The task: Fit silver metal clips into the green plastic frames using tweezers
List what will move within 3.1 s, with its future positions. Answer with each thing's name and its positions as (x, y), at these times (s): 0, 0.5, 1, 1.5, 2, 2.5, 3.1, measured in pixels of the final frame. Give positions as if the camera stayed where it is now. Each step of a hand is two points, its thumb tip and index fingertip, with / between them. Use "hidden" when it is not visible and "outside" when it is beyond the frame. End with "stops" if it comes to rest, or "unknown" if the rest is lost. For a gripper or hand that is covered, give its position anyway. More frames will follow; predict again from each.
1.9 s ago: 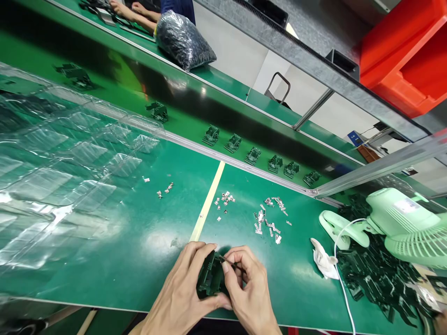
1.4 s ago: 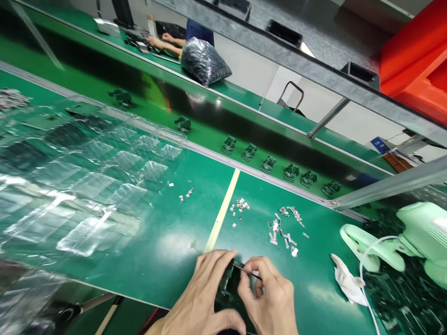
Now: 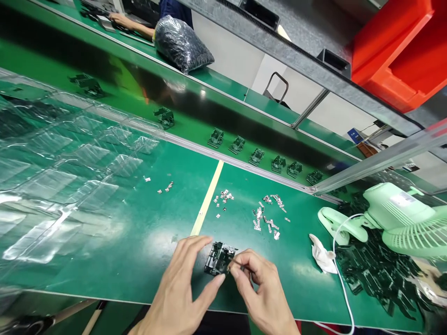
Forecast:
green plastic frame: (220, 260) (218, 272) (219, 271) (221, 273) (228, 288) (220, 314) (216, 318)
thin dark tweezers: (241, 266) (237, 263) (238, 266) (240, 268) (246, 273) (228, 317) (224, 317)
left hand: (215, 273)/(215, 247) (218, 262)/(233, 239) (218, 263)/(231, 243) (220, 266)/(235, 246) (224, 293)/(243, 257) (207, 305)/(229, 303) (206, 306)/(225, 306)
right hand: (232, 272)/(230, 281) (232, 259)/(230, 269) (232, 260)/(230, 268) (232, 262)/(231, 271) (236, 270)/(239, 281) (230, 323)/(216, 328) (228, 322)/(213, 327)

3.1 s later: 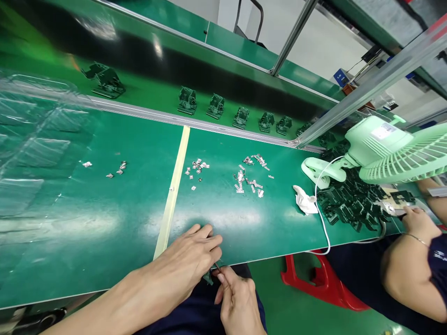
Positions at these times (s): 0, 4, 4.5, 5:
green plastic frame: (210, 274) (184, 223) stops
thin dark tweezers: (219, 270) (242, 196) (249, 214) (250, 228)
right hand: (223, 273)/(211, 279) (242, 198)/(244, 203) (242, 213)/(244, 218) (239, 230)/(241, 234)

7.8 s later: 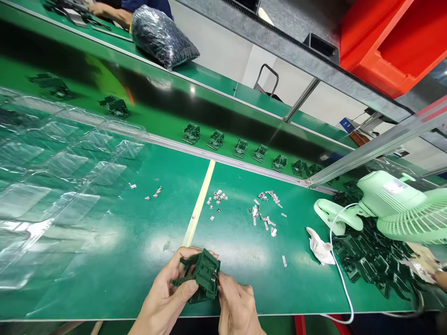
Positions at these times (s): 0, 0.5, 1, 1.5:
green plastic frame: (201, 276) (198, 273) (201, 257) (201, 257)
thin dark tweezers: (221, 284) (217, 219) hidden hidden
left hand: (194, 275)/(201, 256) (208, 277)/(200, 246) (199, 289)/(215, 281) (199, 297)/(198, 283)
right hand: (225, 291)/(211, 278) (217, 219)/(213, 219) (209, 267)/(221, 281) (206, 305)/(213, 308)

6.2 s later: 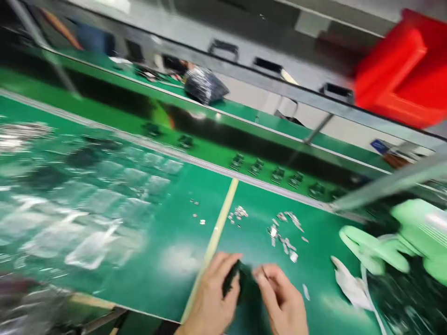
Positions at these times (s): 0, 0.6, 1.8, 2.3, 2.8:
green plastic frame: (237, 279) (237, 290) (242, 292) (243, 308) (243, 325)
thin dark tweezers: hidden (254, 281) (260, 289) (258, 318) outside
left hand: (239, 275)/(246, 258) (237, 283)/(248, 262) (239, 285)/(254, 264) unknown
right hand: (260, 277)/(254, 286) (252, 279)/(251, 291) (250, 280)/(251, 293) unknown

